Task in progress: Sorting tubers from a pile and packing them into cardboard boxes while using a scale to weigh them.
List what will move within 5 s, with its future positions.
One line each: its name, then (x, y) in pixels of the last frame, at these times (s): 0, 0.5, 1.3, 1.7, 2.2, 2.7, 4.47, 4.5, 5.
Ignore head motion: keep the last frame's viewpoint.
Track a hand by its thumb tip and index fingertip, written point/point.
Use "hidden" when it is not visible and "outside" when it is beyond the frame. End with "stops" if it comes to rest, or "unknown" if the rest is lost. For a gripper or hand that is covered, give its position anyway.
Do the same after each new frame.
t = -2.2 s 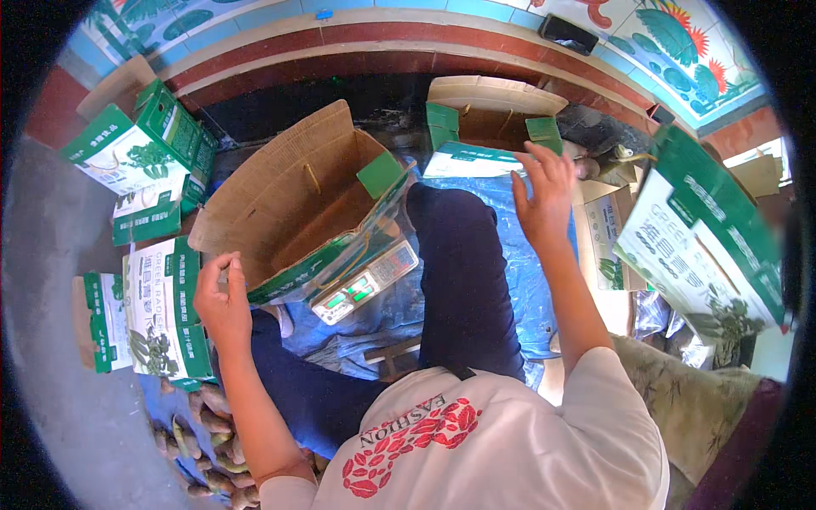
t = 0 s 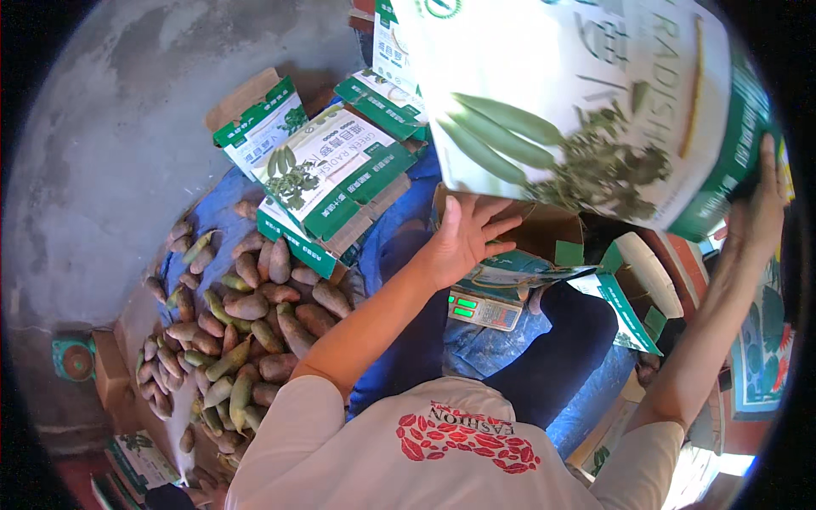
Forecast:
green and white printed radish carton: (593, 108) (422, 78) (336, 133) (338, 121) (341, 130) stops
left hand: (450, 197)/(498, 184) (408, 182)/(447, 166) (328, 204)/(294, 209) (342, 181)/(312, 190) (335, 175)/(310, 185) (331, 259)/(317, 254) (336, 363)/(330, 359) stops

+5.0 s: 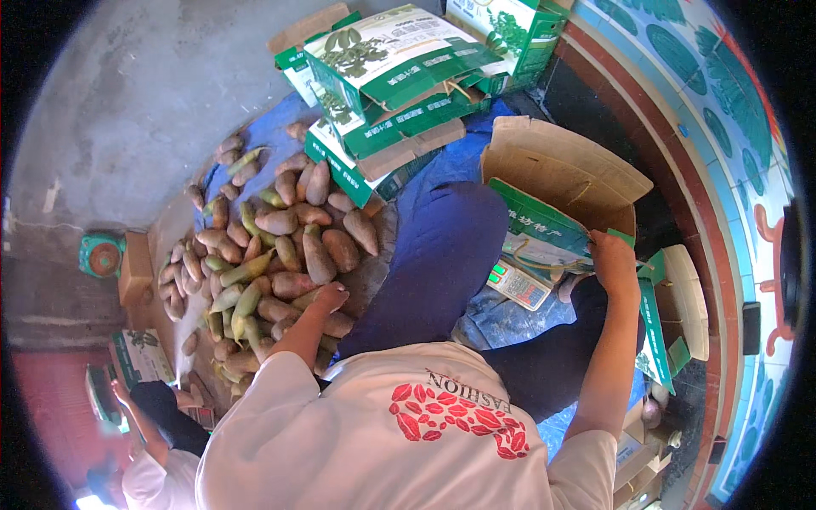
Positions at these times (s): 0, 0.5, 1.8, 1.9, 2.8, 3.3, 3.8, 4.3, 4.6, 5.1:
open green carton with brown interior: (561, 204) (555, 197) (539, 185) (559, 195) (566, 202) (566, 202) (554, 197) stops
thick brown tuber: (318, 255) (318, 255) (319, 266) (331, 254) (511, 178) (577, 196) hidden hidden hidden hidden
left hand: (350, 295)/(346, 292) (326, 300)/(318, 291) (339, 276)/(319, 268) (340, 257)/(326, 260) (480, 196)/(486, 143) (549, 226)/(567, 162) (517, 220)/(515, 205) (522, 223)/(518, 209) (524, 219)/(520, 207) (520, 206)/(521, 191)
right hand: (596, 248)/(594, 243) (590, 243)/(593, 234) (553, 228)/(555, 211) (567, 238)/(571, 221) (579, 199)/(584, 178) (622, 193)/(609, 182) (585, 212)/(604, 203) (573, 226)/(578, 211) (569, 200)/(574, 197) (556, 232)/(560, 220)

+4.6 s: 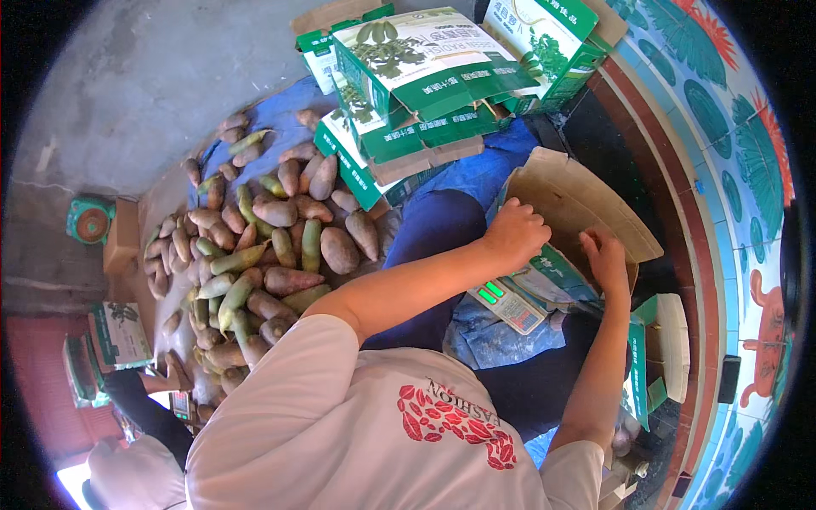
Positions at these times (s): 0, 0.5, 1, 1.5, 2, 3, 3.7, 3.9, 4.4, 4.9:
long tapered reddish-brown tuber: (270, 307) (270, 307) (270, 307) (270, 307) (270, 307) (281, 317) (448, 158) (524, 159) (585, 203) (569, 225)
left hand: (538, 254)/(537, 242) (538, 242)/(542, 228) (374, 191)/(373, 183) (309, 292)/(305, 280) (273, 308)/(248, 296) (293, 319)/(284, 294) (392, 159)/(374, 127) (469, 147)/(454, 109) (562, 190)/(557, 158) (559, 228)/(561, 205)
right hand: (584, 240)/(588, 238) (567, 272)/(572, 259) (570, 263)/(573, 254) (578, 255)/(584, 254) (581, 258)/(584, 255) (570, 266)/(573, 258) (563, 265)/(557, 258) (564, 260)/(558, 254) stops

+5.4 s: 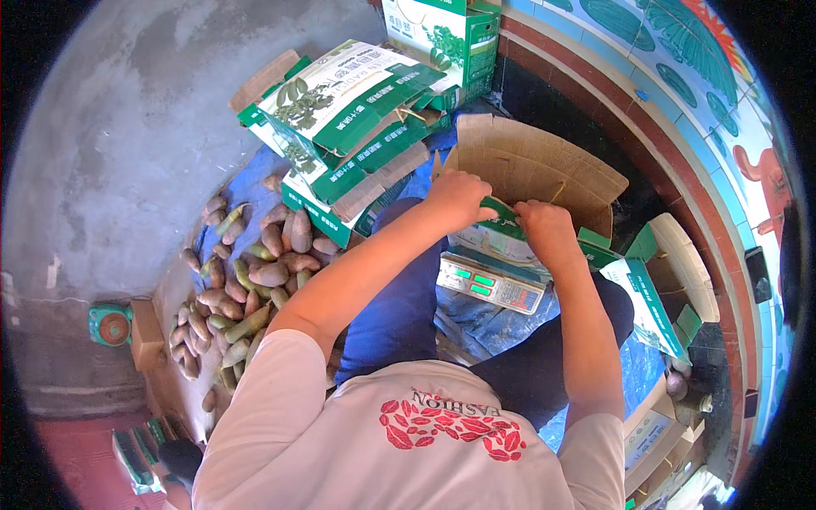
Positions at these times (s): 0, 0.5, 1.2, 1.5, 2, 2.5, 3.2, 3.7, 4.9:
left hand: (495, 216)/(482, 201) (481, 204)/(479, 192) (323, 308)/(318, 307) (311, 372)/(304, 354) (318, 366)/(317, 355) (317, 363)/(318, 357) (297, 354)/(296, 343) (292, 348)/(280, 335) (286, 348)/(286, 345)
right hand: (525, 220)/(525, 215) (533, 235)/(541, 224) (537, 236)/(545, 225) (536, 230)/(539, 218) (542, 228)/(545, 213) stops

